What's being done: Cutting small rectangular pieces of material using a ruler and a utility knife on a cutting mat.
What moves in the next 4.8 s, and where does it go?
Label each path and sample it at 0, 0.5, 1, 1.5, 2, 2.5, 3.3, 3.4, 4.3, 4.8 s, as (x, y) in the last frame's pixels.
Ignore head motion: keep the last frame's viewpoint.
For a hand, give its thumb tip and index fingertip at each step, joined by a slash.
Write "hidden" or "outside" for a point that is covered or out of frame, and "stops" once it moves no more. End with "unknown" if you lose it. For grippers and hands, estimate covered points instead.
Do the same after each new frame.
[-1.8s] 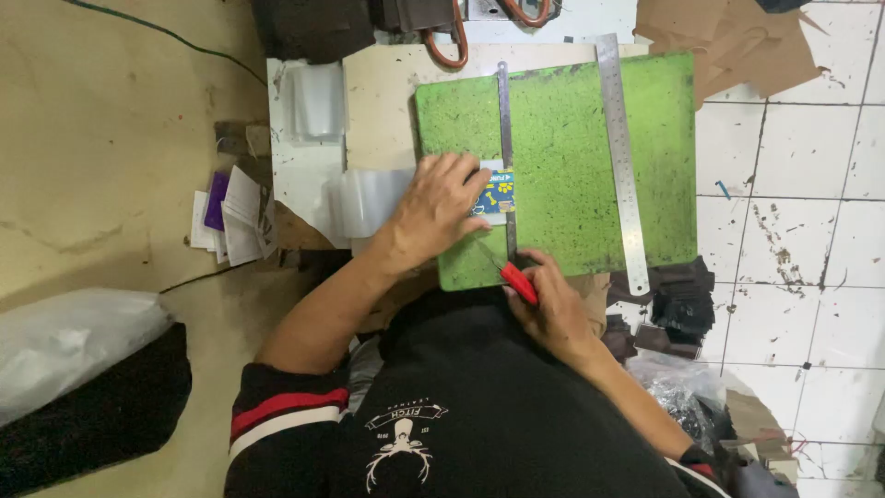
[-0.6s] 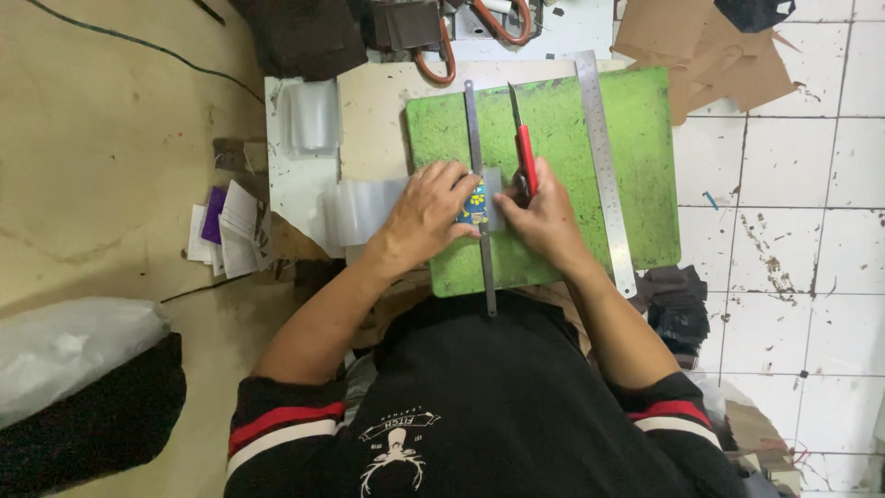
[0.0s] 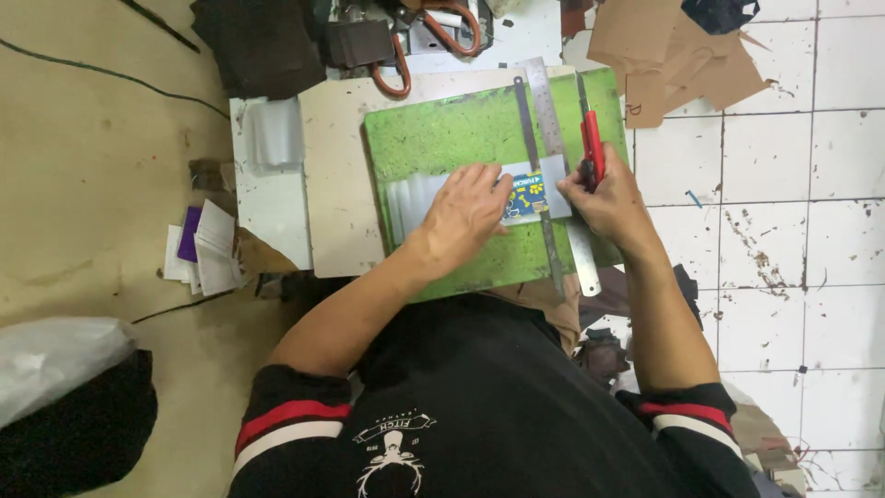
red utility knife: (590, 136) (603, 198) (537, 249) (555, 179) (557, 181) (645, 155) (637, 151) (642, 149) (618, 153) (630, 155)
left hand: (498, 233)/(503, 187) (504, 231)/(513, 181) (507, 226)/(521, 173) (447, 225)/(450, 197) (430, 236)/(444, 196) (554, 193)/(556, 178) (539, 175)/(533, 177) (539, 179)/(533, 180) (549, 175)/(544, 185) (550, 174)/(542, 187)
right hand: (562, 186)/(579, 170) (565, 228)/(591, 217) (527, 259)/(542, 257) (551, 201)/(557, 192) (551, 199)/(556, 193) (598, 187)/(616, 178) (592, 182)/(613, 170) (595, 181)/(616, 170) (573, 188)/(592, 176) (583, 189)/(604, 180)

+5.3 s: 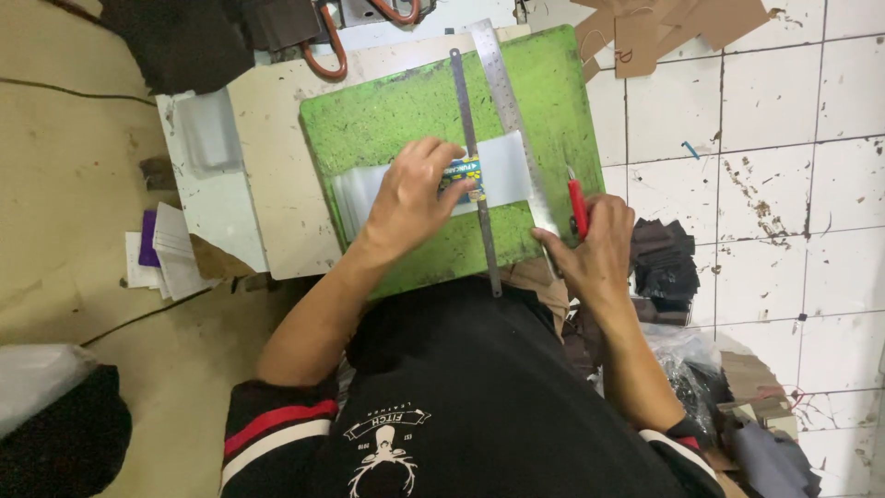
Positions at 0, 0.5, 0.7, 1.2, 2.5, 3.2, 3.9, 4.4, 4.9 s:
red utility knife: (577, 202) (704, 136) (748, 117) (716, 99) (696, 96) (715, 74) (697, 51) stops
wide steel ruler: (516, 133) (573, 118) (597, 161) (595, 176) (596, 173) (598, 156) (588, 132) stops
left hand: (468, 185)/(463, 157) (467, 207)/(452, 155) (467, 210)/(454, 147) (460, 207)/(471, 142) (484, 213)/(468, 140) (476, 212)/(461, 139) stops
right hand: (534, 236)/(580, 223) (653, 174)/(675, 170) (699, 154)/(741, 167) (681, 145)/(733, 143) (670, 137)/(713, 137) (683, 120)/(730, 117) (668, 95)/(712, 92) stops

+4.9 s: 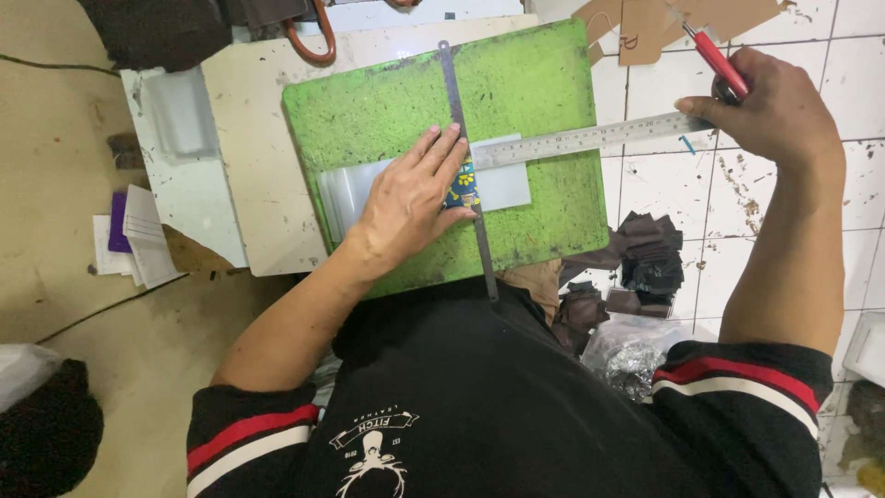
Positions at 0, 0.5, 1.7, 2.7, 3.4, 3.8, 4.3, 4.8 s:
red utility knife: (715, 58) (716, 59) (713, 119) (711, 119) (712, 120) (764, 115) (585, 236) (524, 223)
wide steel ruler: (595, 137) (595, 137) (596, 189) (596, 188) (596, 189) (607, 155) (515, 144) (498, 149)
right hand: (681, 105)/(730, 105) (681, 105)/(728, 104) (681, 159)/(727, 163) (680, 159)/(729, 163) (680, 158)/(727, 163) (714, 151)/(757, 164) (537, 262)/(562, 258) (503, 260)/(530, 212)

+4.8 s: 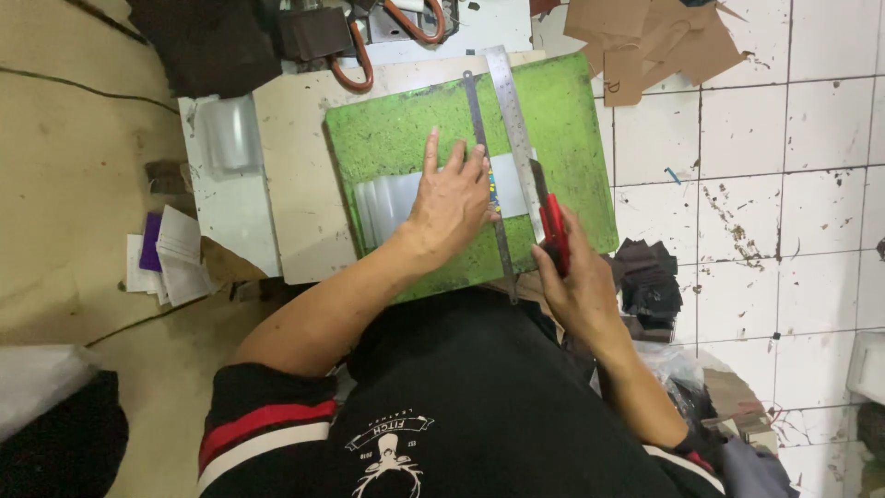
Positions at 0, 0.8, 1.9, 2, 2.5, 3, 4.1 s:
red utility knife: (550, 219) (505, 192) (506, 191) (505, 193) (527, 260) (533, 218) (516, 249)
wide steel ruler: (521, 158) (563, 161) stops
left hand: (498, 217)/(484, 167) (484, 201)/(488, 164) (488, 212)/(484, 165) stops
right hand: (532, 254)/(555, 209) (504, 234)/(510, 182) (507, 230)/(508, 179) (507, 232)/(510, 180) (532, 301)/(532, 245) (528, 258)/(534, 202) (518, 287)/(523, 239)

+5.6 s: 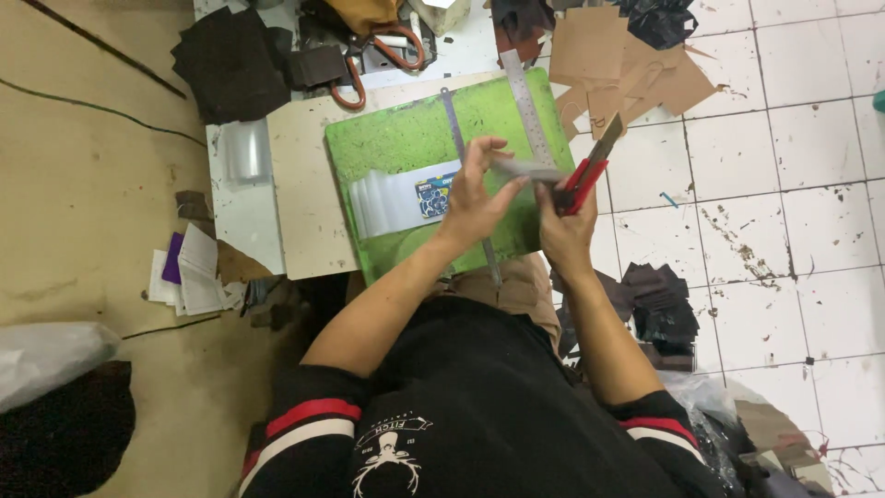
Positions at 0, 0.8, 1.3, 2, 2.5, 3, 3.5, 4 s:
red utility knife: (589, 172) (592, 171) (575, 155) (541, 166) (518, 198) (497, 257) (459, 272) (550, 184)
wide steel ruler: (531, 127) (531, 127) (531, 127) (531, 127) (531, 127) (531, 127) (531, 127) (512, 120)
dark hacksaw blade with blue card attached: (466, 183) (466, 183) (466, 183) (466, 183) (466, 183) (474, 185) (438, 190) (435, 191)
bunch of small translucent plastic rectangles: (527, 170) (533, 179) (430, 132) (246, 147) stops
left hand: (526, 178)/(505, 144) (525, 188)/(523, 176) (430, 143)/(423, 127) (242, 147)/(220, 122) (346, 145)/(322, 103) (428, 203)/(424, 185) (430, 221)/(429, 170) (431, 224)/(428, 169)
right hand: (538, 187)/(556, 187) (535, 182)/(560, 187) (526, 179)/(548, 176) (504, 191)/(519, 189) (493, 213)/(501, 206) (479, 271)/(500, 260) (445, 277)/(460, 276) (525, 202)/(555, 192)

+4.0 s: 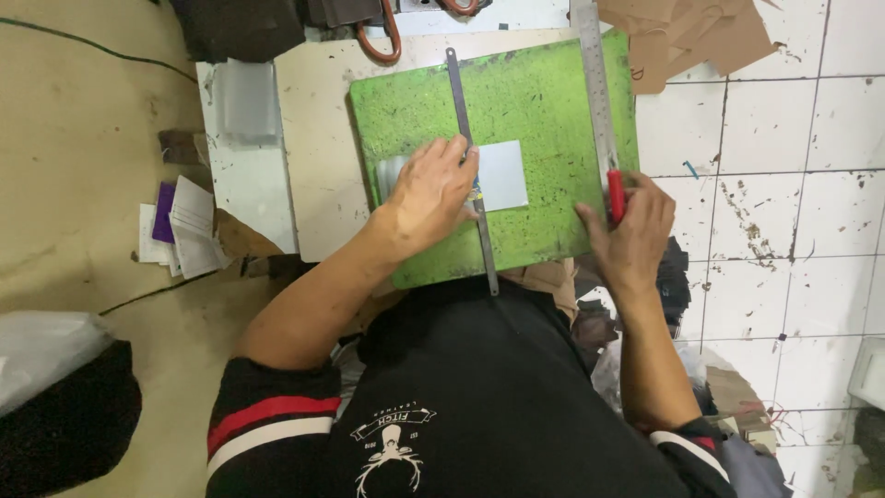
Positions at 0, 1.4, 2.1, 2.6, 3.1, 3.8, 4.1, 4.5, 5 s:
red utility knife: (614, 188) (693, 174) (666, 147) stops
wide steel ruler: (603, 127) (586, 198) (579, 185) stops
right hand: (579, 204)/(618, 200) (666, 209)/(674, 206) (652, 180)/(652, 176) (659, 183)/(662, 180) (650, 183)/(654, 181) (647, 178)/(647, 177) (645, 180)/(646, 176) (644, 180)/(650, 178) (655, 175)/(650, 172)

